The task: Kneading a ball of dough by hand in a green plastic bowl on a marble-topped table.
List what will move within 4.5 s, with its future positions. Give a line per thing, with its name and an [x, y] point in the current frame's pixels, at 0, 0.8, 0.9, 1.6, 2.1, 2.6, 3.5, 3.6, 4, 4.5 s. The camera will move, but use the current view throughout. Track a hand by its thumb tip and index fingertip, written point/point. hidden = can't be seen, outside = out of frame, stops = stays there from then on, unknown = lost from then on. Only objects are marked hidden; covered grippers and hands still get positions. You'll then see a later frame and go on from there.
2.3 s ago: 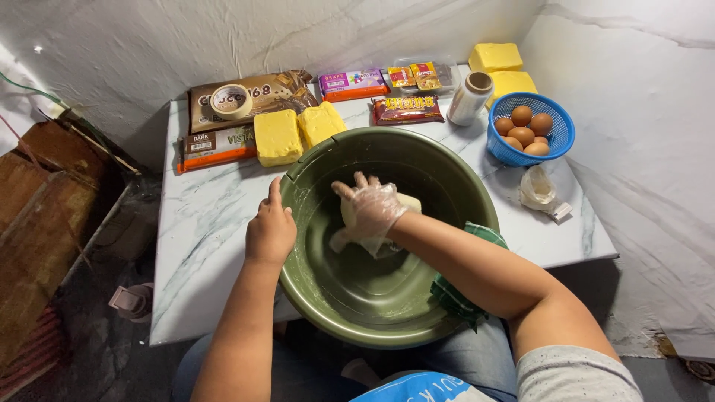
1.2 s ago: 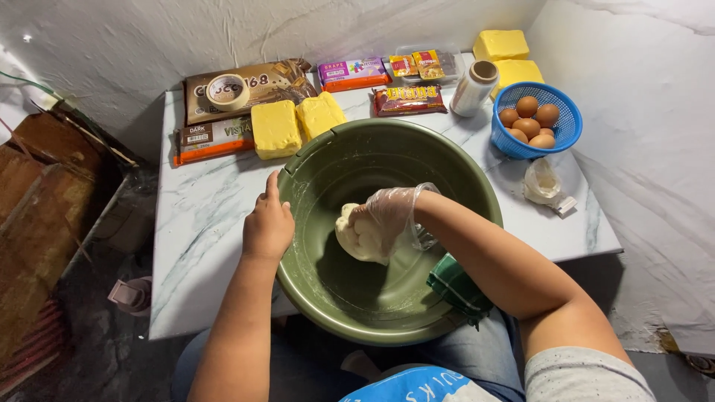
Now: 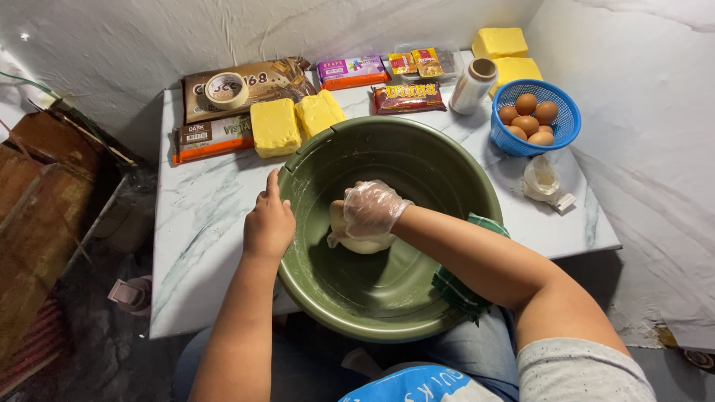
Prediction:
ball of pale dough: [362, 228] [369, 225] [366, 229] [365, 222] [371, 212] [369, 215] [374, 212] stops
left hand: [285, 204]/[274, 171] [284, 204]/[274, 171] [284, 204]/[274, 171] [284, 204]/[274, 172] [284, 205]/[275, 173] [285, 205]/[275, 171] [371, 213]/[343, 168] [375, 216]/[353, 180] [382, 220]/[383, 213] [386, 226]/[376, 205]
right hand: [329, 235]/[349, 216] [333, 200]/[356, 188] [330, 205]/[353, 185] [343, 255]/[349, 200] [346, 207]/[358, 197] [331, 224]/[356, 192] [400, 111]/[368, 97] [373, 130]/[371, 97] [323, 167]/[389, 102] [309, 169]/[383, 89]

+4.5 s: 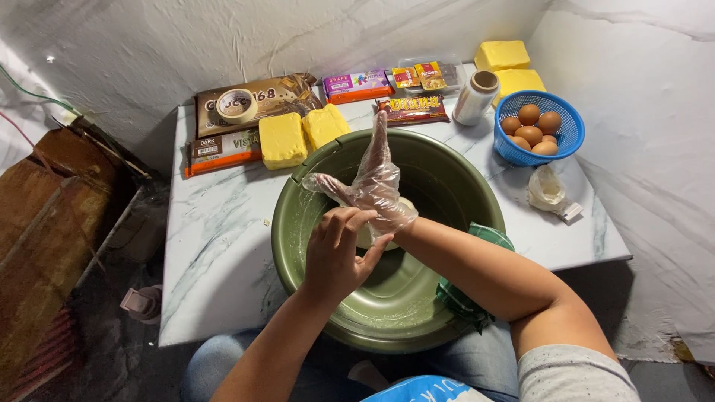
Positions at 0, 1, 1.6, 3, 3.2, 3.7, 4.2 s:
ball of pale dough: [377, 223] [377, 223] [377, 223] [371, 223] [374, 220] [374, 222] [347, 210]
left hand: [387, 236]/[377, 215] [375, 230]/[362, 211] [386, 247]/[377, 251] [313, 202]/[303, 189] [306, 202]/[278, 173] [289, 211]/[281, 181] [290, 211]/[280, 181]
right hand: [312, 180]/[384, 103] [356, 142]/[358, 130] [377, 130]/[380, 112] [334, 244]/[324, 211] [353, 263]/[325, 214] [355, 244]/[344, 224] [356, 215]/[348, 198]

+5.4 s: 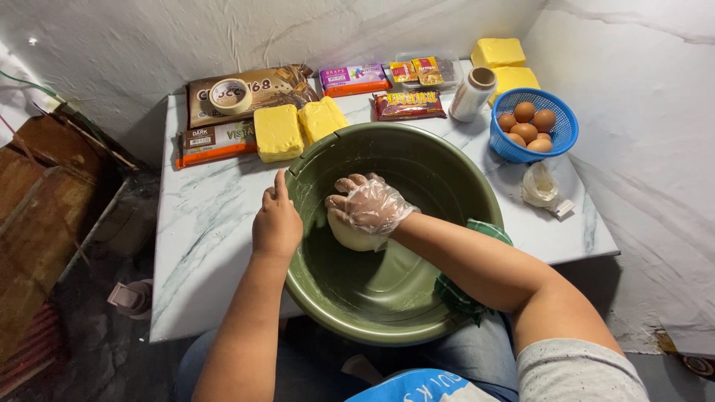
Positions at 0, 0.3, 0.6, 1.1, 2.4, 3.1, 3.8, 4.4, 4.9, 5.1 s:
ball of pale dough: [360, 223] [363, 228] [369, 234] [365, 229] [371, 227] [373, 231] [372, 230] [373, 226] stops
right hand: [332, 223]/[331, 202] [332, 231]/[332, 208] [332, 216]/[359, 223] [337, 206]/[344, 198] [342, 204]/[358, 195] [339, 204]/[363, 219] [330, 215]/[344, 181] [337, 222]/[349, 201] [346, 253]/[331, 198] [353, 255]/[328, 206]

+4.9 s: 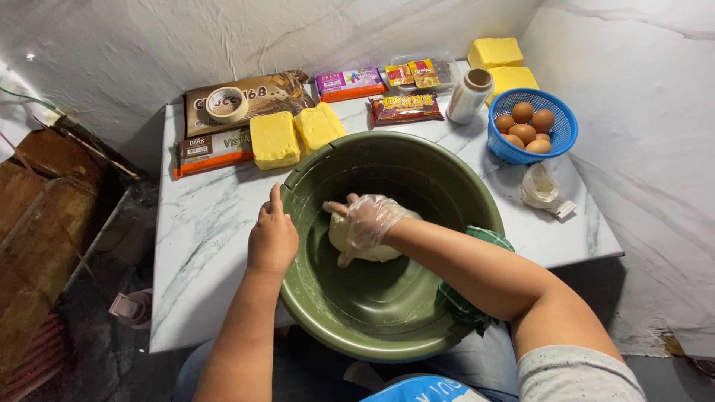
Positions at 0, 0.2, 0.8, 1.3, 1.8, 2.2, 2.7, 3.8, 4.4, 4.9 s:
ball of pale dough: [366, 234] [368, 230] [377, 226] [357, 223] [347, 219] [357, 236] [366, 233] [357, 235] [369, 229] [366, 224]
right hand: [341, 261]/[326, 206] [349, 262]/[324, 213] [353, 223]/[340, 205] [372, 217]/[359, 196] [339, 257]/[323, 204] [339, 249]/[342, 232] [349, 217]/[359, 216] [332, 248]/[344, 227] [340, 202]/[356, 208] [337, 270]/[345, 201]

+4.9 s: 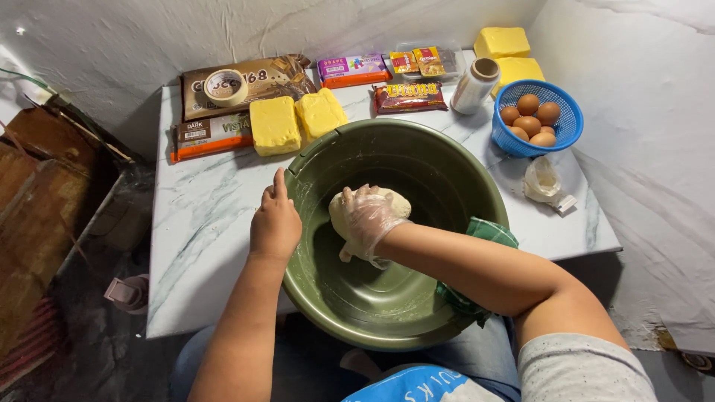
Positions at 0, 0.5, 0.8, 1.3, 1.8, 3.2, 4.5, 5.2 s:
ball of pale dough: [368, 214] [367, 209] [371, 204] [374, 203] [379, 199] [375, 233] [359, 229] [367, 227]
right hand: [338, 260]/[346, 191] [349, 210]/[360, 190] [355, 204]/[367, 192] [350, 236]/[328, 188] [362, 196]/[355, 175] [367, 216]/[366, 210] [369, 272]/[350, 206] [362, 215]/[368, 214]

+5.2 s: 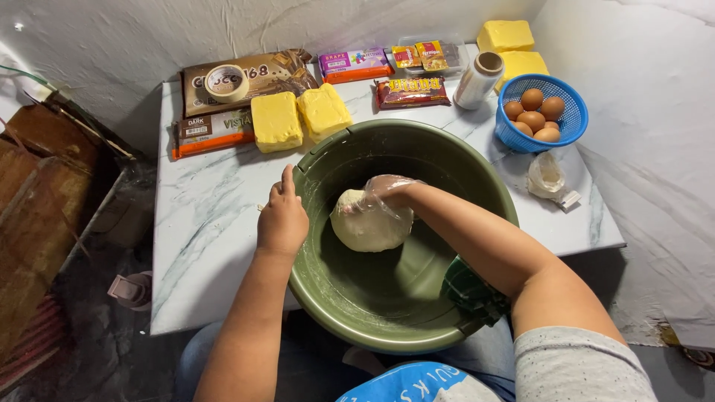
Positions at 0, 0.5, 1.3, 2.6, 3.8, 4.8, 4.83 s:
green checked cloth: [476, 286] [476, 286] [476, 286] [464, 288] [491, 296] stops
right hand: [366, 210]/[372, 208] [359, 206]/[375, 207] [346, 231]/[341, 200] [459, 273]/[464, 262] [489, 260]/[480, 255] [374, 258]/[359, 186] [374, 258]/[359, 186]

